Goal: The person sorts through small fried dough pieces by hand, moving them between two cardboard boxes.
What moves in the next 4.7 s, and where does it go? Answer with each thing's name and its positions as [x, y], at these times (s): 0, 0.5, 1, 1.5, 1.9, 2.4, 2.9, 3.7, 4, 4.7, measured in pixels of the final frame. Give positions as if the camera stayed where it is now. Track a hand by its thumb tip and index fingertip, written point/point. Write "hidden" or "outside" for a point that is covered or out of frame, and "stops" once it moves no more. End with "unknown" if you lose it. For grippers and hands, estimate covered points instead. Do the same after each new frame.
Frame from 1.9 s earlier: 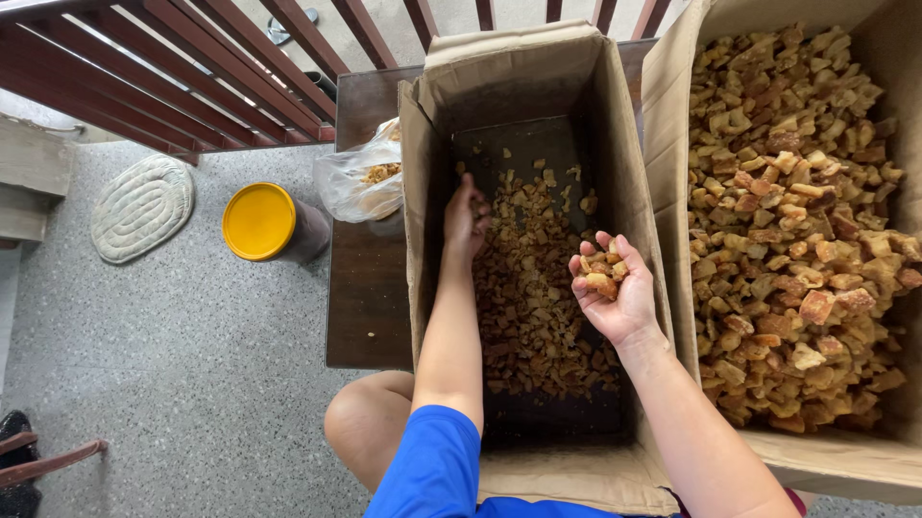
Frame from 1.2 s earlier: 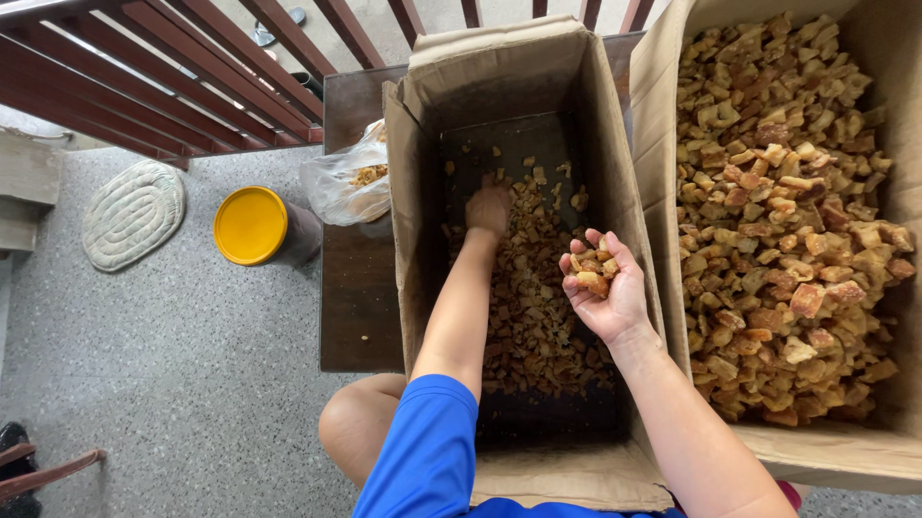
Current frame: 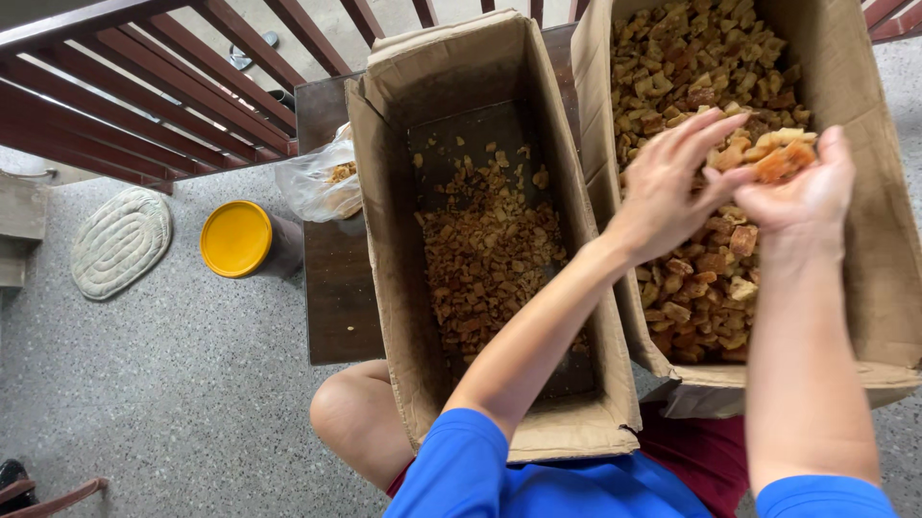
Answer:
handful of fried dough pieces: hidden hidden hidden [512, 204] [524, 210] [489, 278] [510, 243] [551, 174] stops
left hand: [736, 175]/[728, 117] [478, 161]/[478, 149] [494, 196]/[500, 175] [499, 199]/[519, 171] [482, 169]/[498, 145] [503, 169]/[504, 154] [510, 166]/[520, 161] [463, 181]/[469, 171] [457, 167]/[457, 162] [459, 147]/[458, 133]
right hand: [825, 137]/[782, 136] [568, 145]/[558, 143] [557, 187]/[555, 183] [545, 171]/[513, 182] [550, 163]/[512, 172] [495, 288]/[488, 287] [511, 264]/[524, 269] [583, 136]/[551, 144] stops

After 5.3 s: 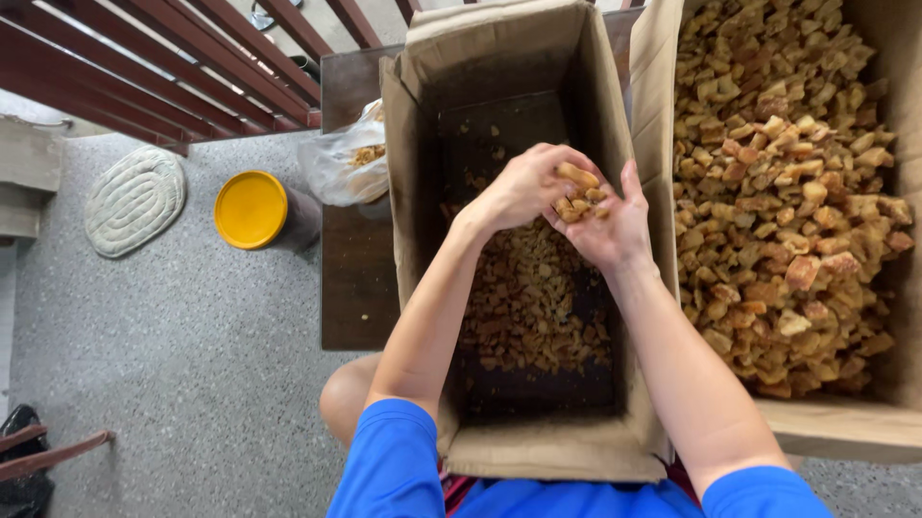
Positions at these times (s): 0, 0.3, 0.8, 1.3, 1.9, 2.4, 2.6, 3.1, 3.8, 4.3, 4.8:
handful of fried dough pieces: [579, 199] [606, 223] [592, 301] [570, 309] [592, 298] [588, 291] [591, 287] [596, 289] [598, 295] [820, 208] hidden
left hand: [565, 183]/[580, 162] [523, 185]/[536, 167] [508, 253]/[502, 235] [570, 299]/[579, 263] [554, 386]/[568, 363] [527, 296]/[520, 297] [552, 323]/[564, 311] [591, 356]/[585, 332] [588, 338]/[584, 313] [752, 194]/[744, 144] [565, 345]/[575, 343]
right hand: [632, 165]/[585, 165] [626, 182]/[605, 187] [619, 273]/[596, 264] [606, 269]/[565, 267] [619, 265]/[603, 267] [612, 256]/[594, 258] [612, 252]/[593, 253] [617, 256]/[597, 254] [625, 259]/[600, 257] [911, 186]/[866, 174] [687, 223]/[684, 214]

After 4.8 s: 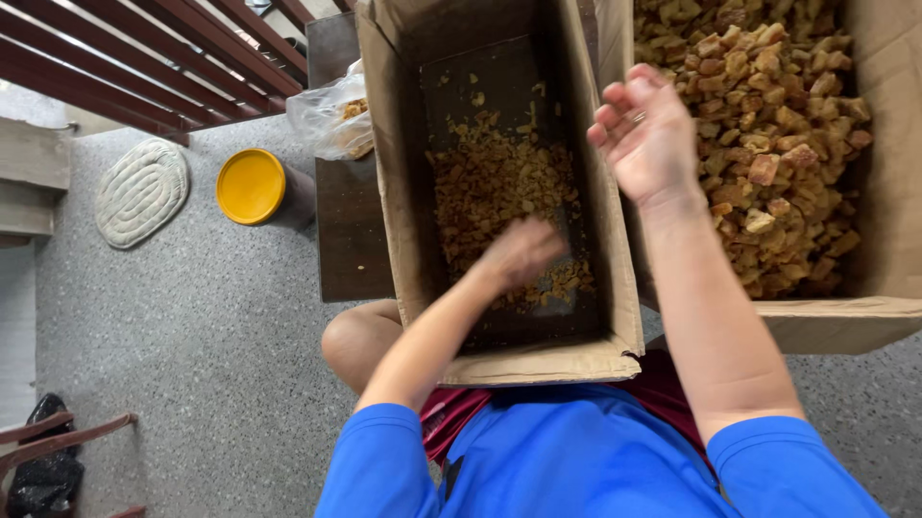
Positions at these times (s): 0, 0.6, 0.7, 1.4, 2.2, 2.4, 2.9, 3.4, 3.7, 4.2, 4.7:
handful of fried dough pieces: hidden hidden hidden hidden [494, 207] [516, 209] [527, 209] [531, 201] [530, 196] [576, 191] [540, 197]
left hand: [550, 250]/[560, 248] [506, 276]/[503, 275] [506, 331]/[508, 332] [480, 232]/[467, 193] [492, 172]/[514, 166] [506, 175]/[518, 154] [472, 188]/[476, 175] [515, 213]/[509, 191] [506, 203]/[506, 176] [509, 227]/[501, 211] [509, 190]/[515, 170]
right hand: [639, 87]/[637, 81] [556, 161]/[553, 154] [556, 164]/[553, 157] [557, 166]/[556, 160] [537, 176]/[509, 185] [545, 167]/[506, 176] [526, 187]/[518, 179] [544, 176]/[527, 174] [541, 175]/[531, 174] [591, 160]/[576, 173] [567, 166]/[543, 180]

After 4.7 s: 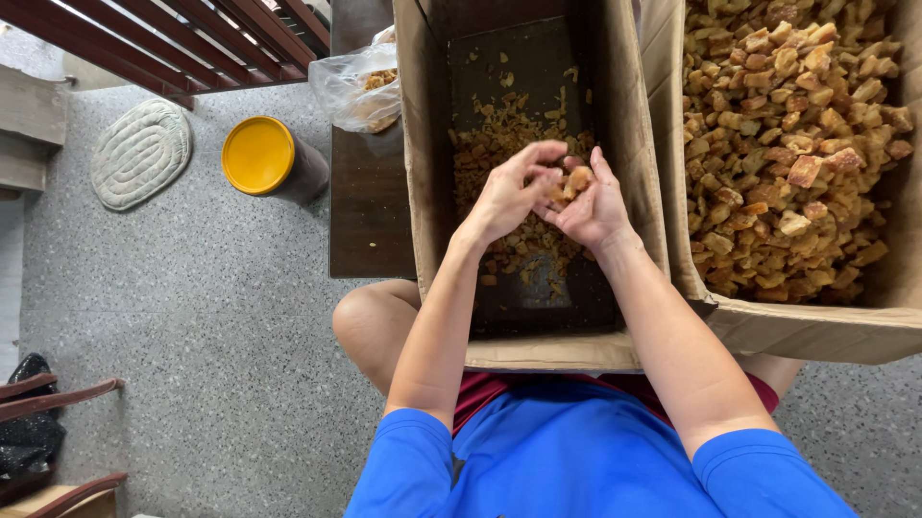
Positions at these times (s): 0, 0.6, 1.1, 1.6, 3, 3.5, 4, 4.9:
handful of fried dough pieces: [571, 184] [595, 182] [570, 191] [588, 179] [783, 133] hidden hidden hidden
left hand: [544, 173]/[550, 153] [501, 235]/[511, 220] [549, 169]/[536, 191] [507, 241]/[503, 211] [480, 247]/[471, 233] [528, 236]/[513, 216] [514, 213]/[518, 203] [512, 236]/[532, 217]
right hand: [602, 154]/[575, 167] [616, 145]/[600, 147] [592, 152]/[571, 161] [604, 145]/[595, 148] [822, 73]/[840, 62] [587, 148]/[587, 144] [584, 158]/[581, 155] [594, 150]/[584, 158]

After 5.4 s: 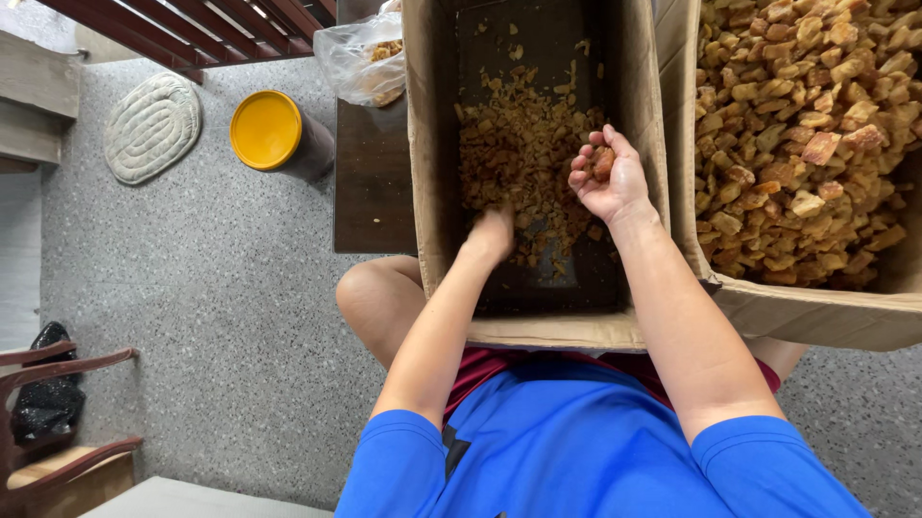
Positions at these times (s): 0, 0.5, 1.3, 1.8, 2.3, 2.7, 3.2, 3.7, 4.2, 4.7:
handful of fried dough pieces: [601, 163] [582, 170] [588, 166] [614, 154] stops
left hand: [507, 231]/[511, 205] [532, 197]/[533, 189] [508, 230]/[513, 211] [538, 206]/[538, 190] [591, 245]/[595, 238] [565, 156]/[562, 131] [572, 220]/[570, 191] [518, 180]/[523, 172] [531, 196]/[540, 192] [537, 203]/[543, 193]
right hand: [607, 127]/[595, 141] [595, 133]/[582, 143] [595, 134]/[588, 140] [632, 113]/[611, 123] [631, 121]/[613, 128] [639, 117]/[607, 121] [634, 117]/[614, 126] stops

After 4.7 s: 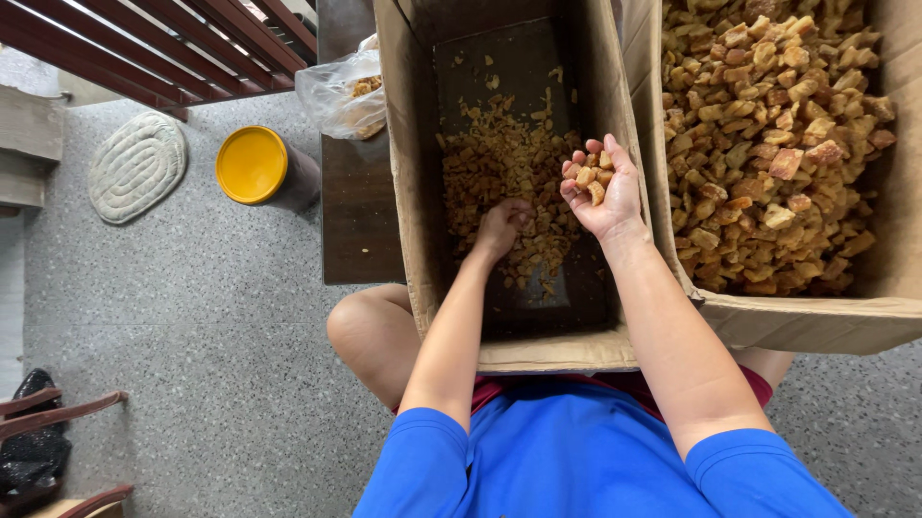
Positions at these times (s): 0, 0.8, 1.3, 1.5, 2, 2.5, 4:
left hand: [523, 217]/[529, 207] [518, 219]/[512, 206] [533, 208]/[528, 200] [550, 211]/[557, 197] [565, 225]/[566, 200] [561, 176]/[577, 154] [502, 232]/[509, 217]
right hand: [611, 135]/[595, 147] [611, 133]/[596, 145] [612, 132]/[598, 145] [608, 135]/[595, 146] [609, 138]/[593, 148] [603, 143]/[561, 147] [547, 162]/[543, 153]

